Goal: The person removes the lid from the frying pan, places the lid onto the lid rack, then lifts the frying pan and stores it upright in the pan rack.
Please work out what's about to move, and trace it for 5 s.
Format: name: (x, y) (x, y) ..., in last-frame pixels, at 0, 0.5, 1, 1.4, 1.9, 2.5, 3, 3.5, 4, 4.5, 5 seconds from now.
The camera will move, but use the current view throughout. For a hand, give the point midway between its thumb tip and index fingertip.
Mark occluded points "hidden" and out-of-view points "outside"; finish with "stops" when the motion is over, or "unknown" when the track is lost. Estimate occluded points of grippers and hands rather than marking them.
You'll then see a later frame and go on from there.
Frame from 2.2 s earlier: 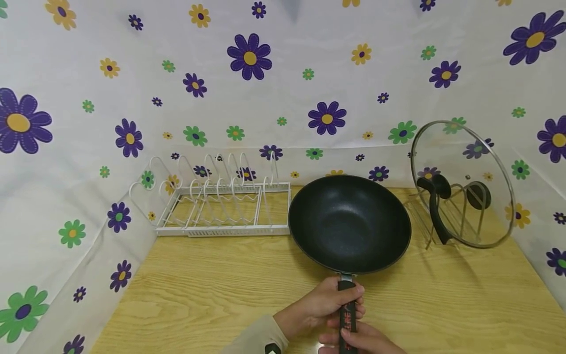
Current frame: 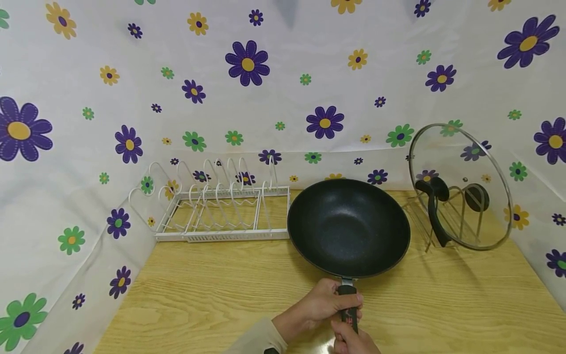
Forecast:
black frying pan: (348, 230) (349, 231) (349, 225) (350, 216) (347, 206) (337, 195) (324, 180) (308, 173) (294, 160) (274, 152) (257, 147)
left hand: (348, 292) (349, 293) (352, 291) (352, 286) (351, 280) (344, 271) (332, 262) (320, 257) (306, 248) (289, 240) (275, 238)

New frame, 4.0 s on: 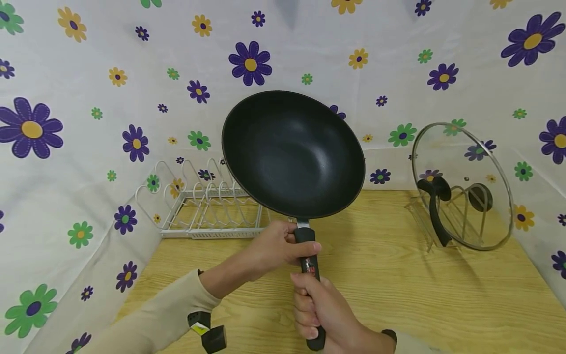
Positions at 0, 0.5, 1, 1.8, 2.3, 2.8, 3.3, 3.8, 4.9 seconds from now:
black frying pan: (294, 158) (274, 150) (258, 146) (233, 137) (225, 133) (221, 131) (218, 129) (218, 127) (232, 136)
left hand: (305, 245) (289, 237) (274, 235) (252, 231) (246, 227) (240, 223) (233, 223) (223, 223) (224, 222)
right hand: (288, 278) (274, 269) (261, 268) (242, 265) (239, 260) (234, 254) (227, 254) (220, 254) (219, 251)

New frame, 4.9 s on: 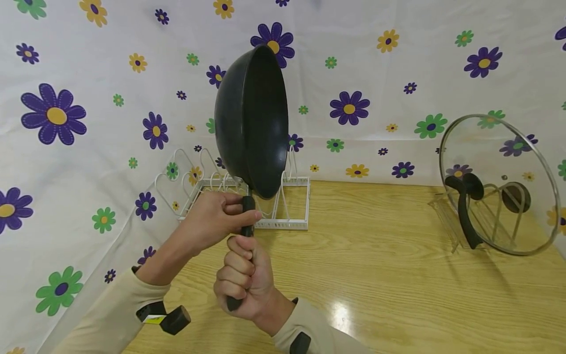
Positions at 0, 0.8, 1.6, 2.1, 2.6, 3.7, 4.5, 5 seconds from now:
black frying pan: (252, 127) (258, 131) (263, 135) (266, 138) (268, 141) (271, 151) (273, 155) (273, 159)
left hand: (242, 214) (252, 213) (251, 214) (251, 211) (254, 212) (258, 216) (259, 219) (261, 221)
right hand: (238, 244) (244, 242) (247, 239) (250, 238) (254, 238) (258, 241) (261, 243) (262, 244)

